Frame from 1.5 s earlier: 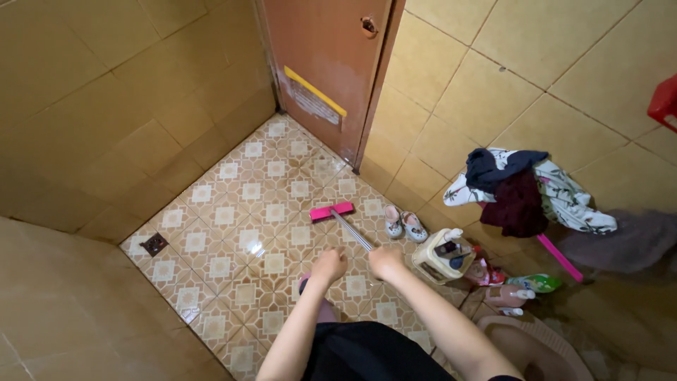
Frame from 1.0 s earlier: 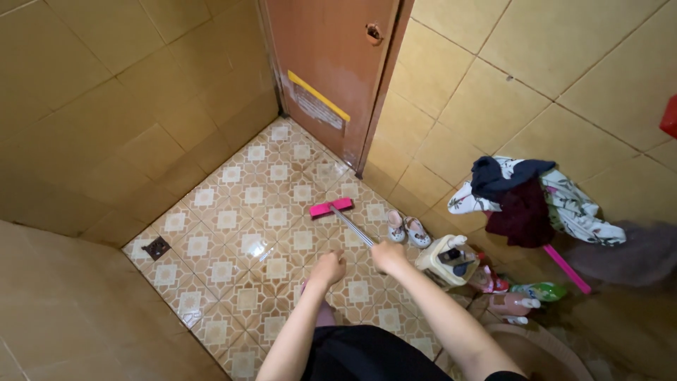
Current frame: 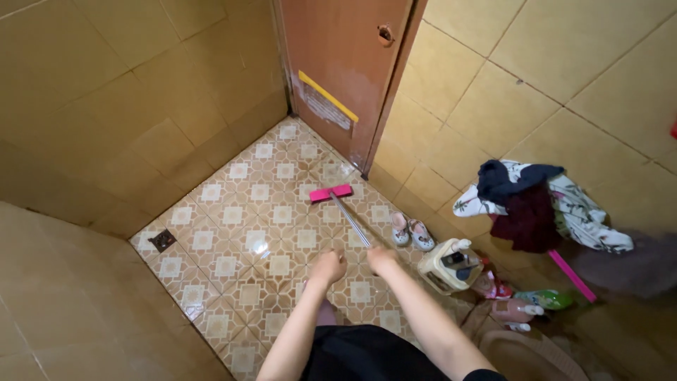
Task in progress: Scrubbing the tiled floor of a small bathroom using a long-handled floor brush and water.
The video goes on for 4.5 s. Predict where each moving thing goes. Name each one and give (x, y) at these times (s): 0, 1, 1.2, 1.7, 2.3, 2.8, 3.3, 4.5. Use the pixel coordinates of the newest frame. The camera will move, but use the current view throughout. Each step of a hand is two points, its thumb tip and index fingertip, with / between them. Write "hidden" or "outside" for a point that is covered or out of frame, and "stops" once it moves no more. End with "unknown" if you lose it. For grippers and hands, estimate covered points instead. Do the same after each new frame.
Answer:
pink floor brush with long metal handle: (337, 201) (339, 237) (338, 237) (326, 219) (322, 217) (318, 231) (308, 251) (299, 246)
left hand: (344, 258)/(343, 252) (344, 266)/(344, 256) (345, 267)/(345, 256) (341, 272)/(339, 261) (325, 280)/(323, 271) (316, 288)/(316, 278) (308, 296)/(308, 285) (302, 301)/(303, 290)
right hand: (375, 256)/(375, 251) (387, 281)/(385, 271) (388, 280)/(388, 274) (368, 263)/(375, 269) (357, 275)/(359, 275) (351, 298)/(351, 287) (342, 312)/(342, 305) (338, 308)/(338, 300)

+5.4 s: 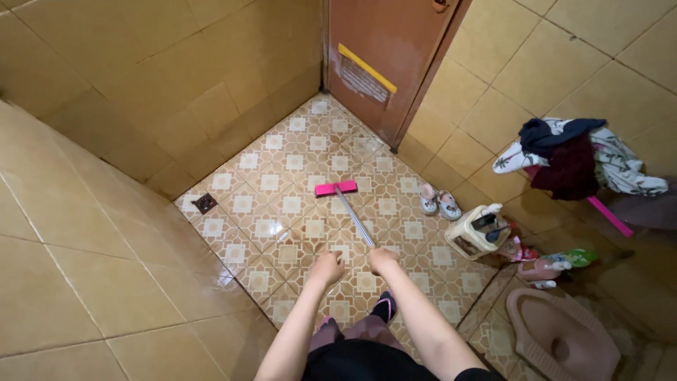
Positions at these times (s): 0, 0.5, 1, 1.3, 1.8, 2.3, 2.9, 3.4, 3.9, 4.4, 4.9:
pink floor brush with long metal handle: (342, 197) (345, 209) (343, 226) (345, 224) (335, 206) (328, 204) (325, 197) (326, 200) (332, 219) (337, 237) (336, 256)
left hand: (343, 260)/(340, 251) (345, 260)/(343, 251) (347, 258)/(345, 250) (346, 257)/(343, 248) (342, 258)/(339, 250) (335, 255)/(332, 253) (329, 244)/(329, 238) (331, 250)/(331, 243) (339, 265)/(338, 258) (340, 282)/(338, 273) (342, 283)/(339, 276)
right hand: (372, 249)/(378, 254) (382, 271)/(379, 260) (384, 279)/(384, 270) (385, 272)/(383, 261) (376, 267)/(375, 256) (369, 267)/(368, 252) (359, 259)/(359, 244) (364, 261)/(363, 248) (376, 274)/(375, 263) (391, 290)/(386, 278) (395, 292)/(391, 284)

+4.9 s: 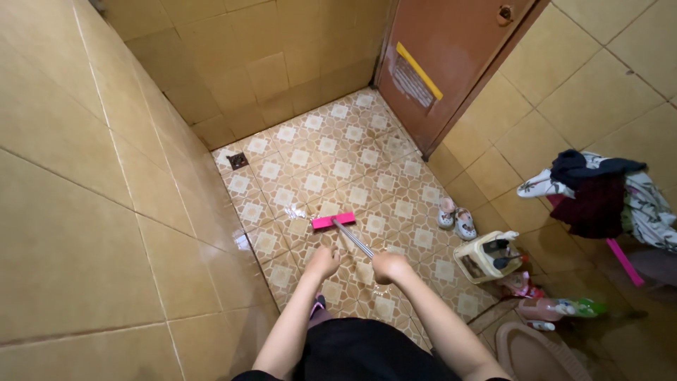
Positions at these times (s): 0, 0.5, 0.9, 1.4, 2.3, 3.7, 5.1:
pink floor brush with long metal handle: (340, 226) (332, 206) (332, 203) (331, 219) (337, 216) (337, 221) (332, 205)
left hand: (338, 251)/(338, 246) (333, 250)/(333, 244) (332, 252)/(331, 249) (333, 258)/(333, 252) (331, 260)/(332, 255) (350, 243)/(353, 250) (346, 268)/(331, 258)
right hand: (385, 273)/(383, 266) (377, 266)/(374, 254) (376, 261)/(372, 247) (373, 275)/(371, 265) (376, 269)/(375, 260) (346, 264)/(347, 247) (376, 271)/(368, 259)

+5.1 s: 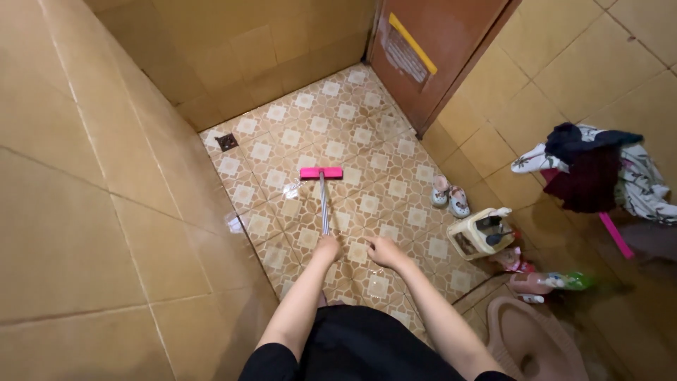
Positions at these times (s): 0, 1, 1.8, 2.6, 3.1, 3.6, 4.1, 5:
pink floor brush with long metal handle: (323, 184) (320, 198) (317, 189) (313, 211) (312, 198) (315, 199) (313, 219) (297, 201)
left hand: (339, 245)/(324, 237) (338, 254)/(333, 252) (329, 244)/(321, 241) (339, 245)/(330, 236) (340, 237)/(336, 233) (341, 249)/(341, 236) (332, 257)/(333, 256) (327, 252)/(327, 244)
right hand: (369, 248)/(361, 236) (366, 254)/(360, 241) (366, 256)/(359, 245) (359, 256)/(353, 244) (340, 264)/(336, 239) (342, 251)/(333, 237) (343, 260)/(332, 246) (339, 254)/(327, 244)

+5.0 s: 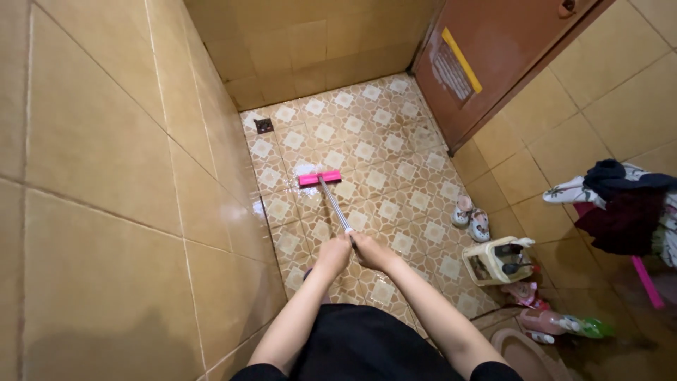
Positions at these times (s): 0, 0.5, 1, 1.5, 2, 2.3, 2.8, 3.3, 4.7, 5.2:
pink floor brush with long metal handle: (325, 187) (324, 195) (320, 217) (309, 220) (300, 204) (295, 198) (296, 214) (298, 244) (285, 206) (300, 221)
left hand: (344, 243)/(345, 235) (344, 244)/(345, 238) (344, 250)/(348, 244) (335, 254)/(337, 250) (331, 247)/(332, 246) (326, 243)/(328, 239) (325, 251)/(325, 247) (321, 270)/(321, 267) (328, 241)/(328, 236) (333, 241)/(332, 239)
right hand: (356, 246)/(346, 234) (355, 246)/(346, 236) (357, 253)/(346, 241) (349, 257)/(337, 244) (344, 251)/(331, 241) (338, 244)/(328, 235) (333, 250)/(323, 244) (330, 268)/(318, 259) (336, 241)/(329, 237) (343, 242)/(334, 235)

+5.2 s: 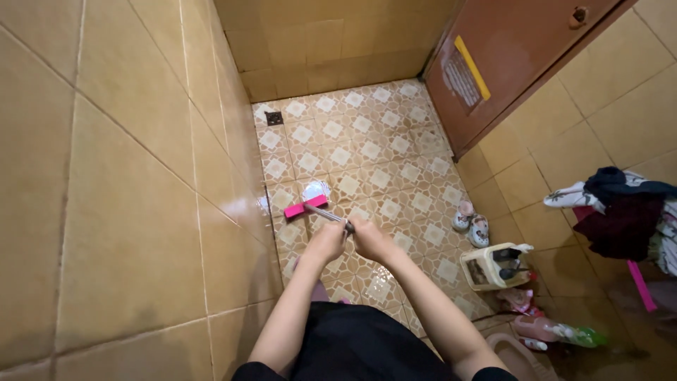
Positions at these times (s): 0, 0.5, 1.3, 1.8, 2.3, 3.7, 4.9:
pink floor brush with long metal handle: (315, 210) (326, 224) (324, 207) (325, 199) (344, 225) (350, 222) (351, 178)
left hand: (345, 231)/(344, 229) (346, 239)/(353, 233) (344, 246)/(353, 237) (358, 249)/(360, 240) (370, 246)/(374, 231) (373, 252)/(378, 235) (372, 220)/(378, 211)
right hand: (355, 231)/(347, 224) (364, 243)/(354, 233) (360, 249)/(352, 239) (366, 253)/(358, 243) (380, 248)/(375, 237) (387, 253)/(379, 242) (383, 225)/(374, 211)

